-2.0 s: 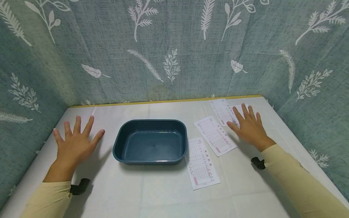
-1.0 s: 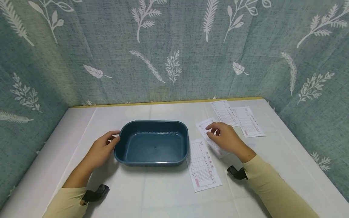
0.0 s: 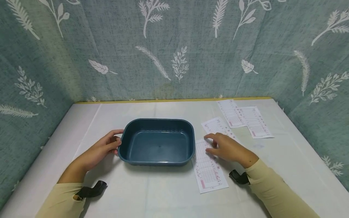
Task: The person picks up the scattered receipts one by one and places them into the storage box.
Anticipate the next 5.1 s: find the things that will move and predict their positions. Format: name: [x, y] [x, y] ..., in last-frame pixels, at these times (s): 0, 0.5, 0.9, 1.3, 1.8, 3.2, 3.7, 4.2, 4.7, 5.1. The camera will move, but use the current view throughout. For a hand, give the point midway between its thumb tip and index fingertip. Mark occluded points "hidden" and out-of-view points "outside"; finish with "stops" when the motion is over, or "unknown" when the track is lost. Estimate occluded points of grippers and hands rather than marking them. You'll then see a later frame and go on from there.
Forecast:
right hand: [201, 144] [202, 145] [202, 146] [202, 146] [202, 147] [202, 147] [202, 148] [203, 146] [203, 142] [202, 137]

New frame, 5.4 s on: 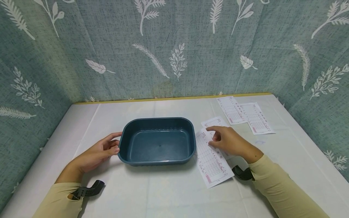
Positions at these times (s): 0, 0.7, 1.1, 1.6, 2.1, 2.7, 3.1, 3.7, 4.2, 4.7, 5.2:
white receipt with red print: [212, 159] [213, 158] [215, 155] [217, 154] [218, 152] [219, 150] [219, 148] [221, 145] [222, 143] [220, 143] [211, 147]
right hand: [203, 137] [204, 139] [205, 136] [206, 134] [207, 131] [209, 129] [209, 128] [211, 125] [213, 123] [213, 123] [206, 124]

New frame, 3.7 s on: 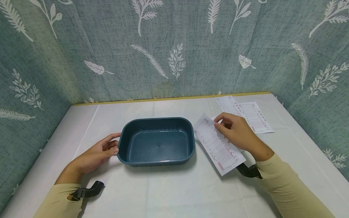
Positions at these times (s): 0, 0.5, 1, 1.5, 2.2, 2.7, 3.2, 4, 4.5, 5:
white receipt with red print: [219, 145] [221, 142] [218, 143] [209, 147] [196, 141] [189, 142] [180, 139] [174, 137] [167, 137] [163, 139]
right hand: [209, 125] [211, 123] [211, 122] [205, 124] [191, 121] [182, 123] [174, 121] [170, 121] [165, 123] [161, 127]

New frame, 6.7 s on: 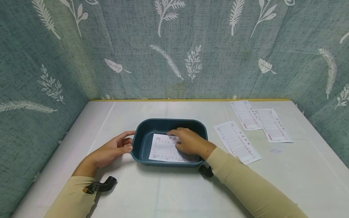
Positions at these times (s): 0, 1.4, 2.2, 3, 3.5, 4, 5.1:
right hand: [167, 139] [169, 132] [195, 123] [209, 126] [217, 125] [220, 124] [224, 131]

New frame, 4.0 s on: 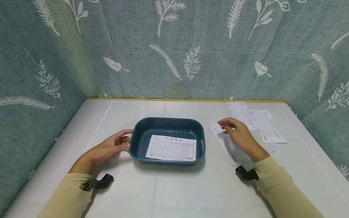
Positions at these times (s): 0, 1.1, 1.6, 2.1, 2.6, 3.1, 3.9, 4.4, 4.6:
right hand: [217, 124] [221, 131] [221, 132] unknown

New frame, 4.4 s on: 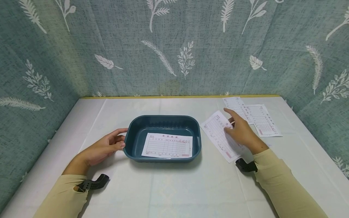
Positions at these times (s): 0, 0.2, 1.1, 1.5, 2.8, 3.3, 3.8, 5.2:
white receipt with red print: [224, 136] [224, 135] [221, 132] [220, 132] [218, 127] [213, 129] [207, 126] [180, 131]
right hand: [220, 118] [219, 118] [217, 118] [216, 120] [218, 113] [215, 116] [211, 116] [178, 116]

